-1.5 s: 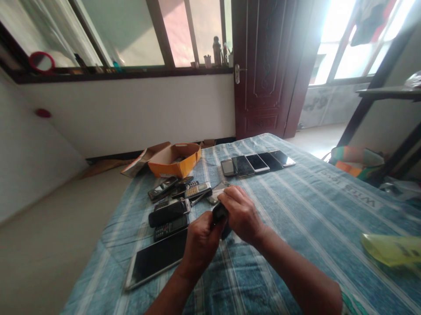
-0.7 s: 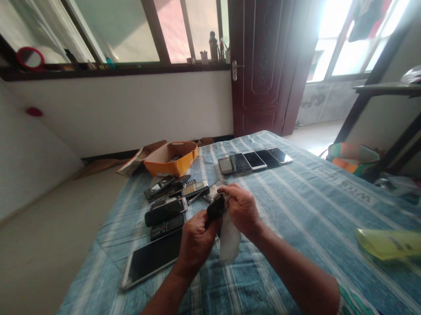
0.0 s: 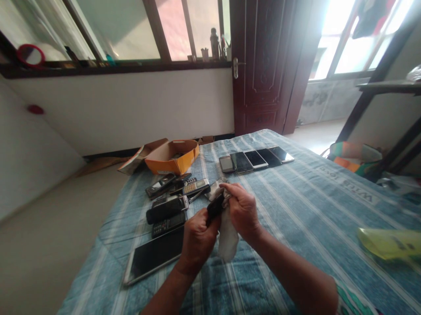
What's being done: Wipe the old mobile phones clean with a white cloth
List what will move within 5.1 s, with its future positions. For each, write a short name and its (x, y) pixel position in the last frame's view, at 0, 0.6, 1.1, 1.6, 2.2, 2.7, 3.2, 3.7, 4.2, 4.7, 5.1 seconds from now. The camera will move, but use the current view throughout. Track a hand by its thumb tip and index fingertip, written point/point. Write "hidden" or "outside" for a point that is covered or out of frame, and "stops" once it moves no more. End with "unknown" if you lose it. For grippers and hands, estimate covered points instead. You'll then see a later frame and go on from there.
black smartphone: (216, 207) (215, 218) (218, 209) (215, 219) (218, 218) (223, 210) (221, 217) (224, 215) (227, 213) stops
white cloth: (228, 229) (216, 194) (230, 225) (216, 196) (217, 200) (232, 224) (224, 209) (247, 212) (234, 218) (227, 203) (241, 207)
left hand: (219, 215)/(218, 220) (218, 216)/(218, 223) (222, 216)/(220, 223) (219, 218)/(218, 229) (223, 219)/(221, 229) (225, 219)/(224, 225) (225, 218)/(223, 228) (224, 222)/(222, 234) (227, 221)/(225, 231) (227, 222)/(227, 232) (224, 223)/(225, 232)
right hand: (230, 197)/(217, 190) (215, 207)/(206, 214) (227, 195)/(216, 199) (217, 209)/(208, 217) (222, 204)/(213, 211) (233, 195)/(225, 196) (227, 199)/(218, 204) (214, 216)/(209, 222) (235, 192)/(227, 190) (231, 197)/(221, 195) (218, 210)/(211, 211)

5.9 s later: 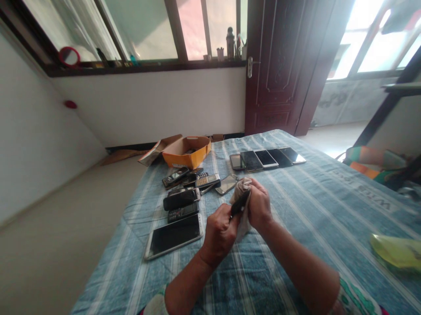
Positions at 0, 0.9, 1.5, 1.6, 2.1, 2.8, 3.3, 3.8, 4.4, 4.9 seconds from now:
black smartphone: (239, 202) (230, 201) (230, 200) (230, 200) (229, 206) (227, 205) (228, 210) (223, 212) (227, 214) (228, 213)
white cloth: (243, 213) (243, 210) (244, 212) (245, 214) (240, 212) (244, 217) (243, 213) (249, 211) (253, 212) (255, 207)
left hand: (237, 212)/(237, 221) (237, 209)/(237, 212) (238, 210)/(238, 213) (237, 208)/(237, 212) (240, 212)/(238, 214) (233, 211)/(229, 203) (231, 213)/(231, 210) (231, 214)/(229, 214) (234, 217)/(229, 222) (235, 214)/(231, 219)
right hand: (245, 188)/(244, 186) (242, 188)/(241, 197) (243, 190)/(242, 200) (243, 190)/(244, 200) (238, 194)/(235, 200) (235, 198)/(239, 205) (233, 202)/(240, 207) (231, 205)/(237, 210) (231, 211)/(235, 216) (233, 209)/(235, 213)

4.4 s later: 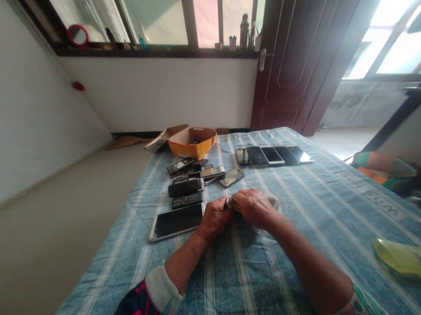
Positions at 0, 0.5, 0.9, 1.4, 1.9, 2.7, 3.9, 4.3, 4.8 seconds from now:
black smartphone: (230, 205) (232, 204) (232, 205) (233, 204) (240, 202) (249, 202) stops
white cloth: (257, 206) (259, 201) (259, 200) (267, 200) (269, 202) (282, 197) (239, 202) (237, 205) (234, 203)
right hand: (235, 203)/(238, 208) (237, 201)/(238, 205) (237, 201)/(241, 208) (239, 201)/(241, 206) (251, 199)/(254, 206) (280, 178)/(275, 176) (244, 202)/(238, 203) (243, 204)/(244, 209) (239, 204)/(240, 207)

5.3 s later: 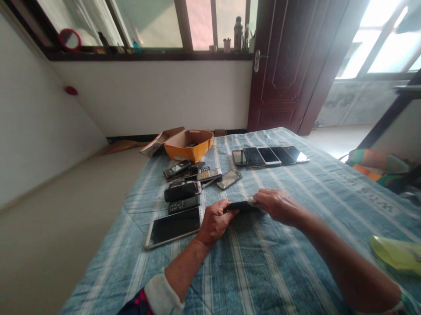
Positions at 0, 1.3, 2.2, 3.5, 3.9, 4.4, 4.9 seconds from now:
white cloth: (254, 201) (234, 205) (268, 189) (235, 208) (255, 201) (244, 205) (252, 200)
right hand: (255, 204)/(260, 208) (241, 206)/(240, 210) (270, 193)/(265, 196) (242, 205)/(240, 207) (260, 203)/(261, 207) (248, 203)/(247, 204) (254, 203)/(256, 205)

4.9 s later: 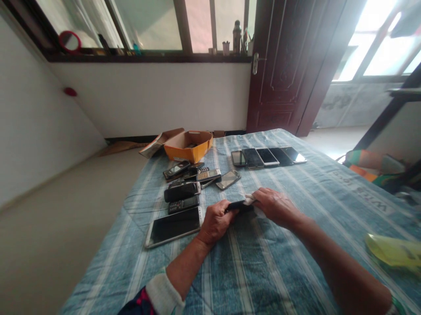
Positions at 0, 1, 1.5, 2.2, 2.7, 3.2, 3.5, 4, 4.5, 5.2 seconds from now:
black smartphone: (241, 206) (244, 202) (243, 196) (244, 193) (244, 193) (243, 193) (236, 196) (236, 197) (243, 192) (243, 191)
white cloth: (251, 200) (263, 188) (233, 202) (229, 200) (232, 203) (234, 205) (241, 200) (240, 204) (230, 208) (232, 207)
left hand: (237, 211)/(235, 215) (237, 207)/(234, 211) (236, 202)/(233, 209) (231, 195)/(231, 205) (234, 204)/(232, 206) (235, 209)/(233, 209) (233, 211)/(236, 207) (233, 205)/(234, 208) (229, 196)/(232, 204) (230, 196)/(231, 205)
right hand: (252, 202)/(254, 205) (264, 190)/(264, 191) (237, 202)/(234, 191) (233, 207)/(225, 194) (237, 200)/(228, 191) (240, 198)/(229, 192) (251, 190)/(239, 183) (244, 193)/(238, 183) (235, 217)/(227, 201) (238, 212)/(229, 197)

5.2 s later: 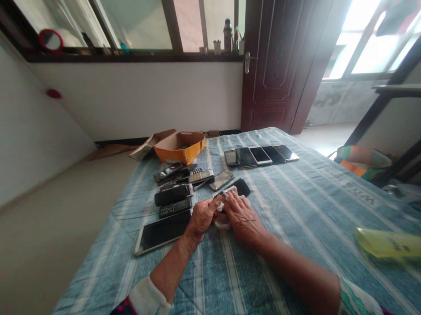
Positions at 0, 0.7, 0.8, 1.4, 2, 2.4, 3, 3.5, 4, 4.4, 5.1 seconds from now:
black smartphone: (236, 192) (229, 193) (228, 193) (226, 194) (225, 194) (227, 195) (230, 203) (235, 200) stops
white cloth: (225, 208) (233, 205) (234, 200) (231, 199) (231, 199) (235, 195) (232, 204) (228, 214) (248, 194) (248, 196) (248, 198)
left hand: (222, 197)/(224, 207) (223, 197)/(223, 207) (223, 196)/(224, 206) (221, 194)/(224, 203) (221, 198)/(224, 205) (224, 202)/(224, 207) (229, 209)/(229, 214) (227, 211)/(227, 217) (230, 212)/(232, 215) stops
right hand: (232, 214)/(222, 198) (242, 208)/(233, 193) (243, 203)/(236, 187) (239, 204)/(231, 188) (240, 203)/(231, 188) (242, 197)/(233, 182) (233, 198)/(229, 199) (228, 204)/(227, 207) (250, 188)/(247, 192) stops

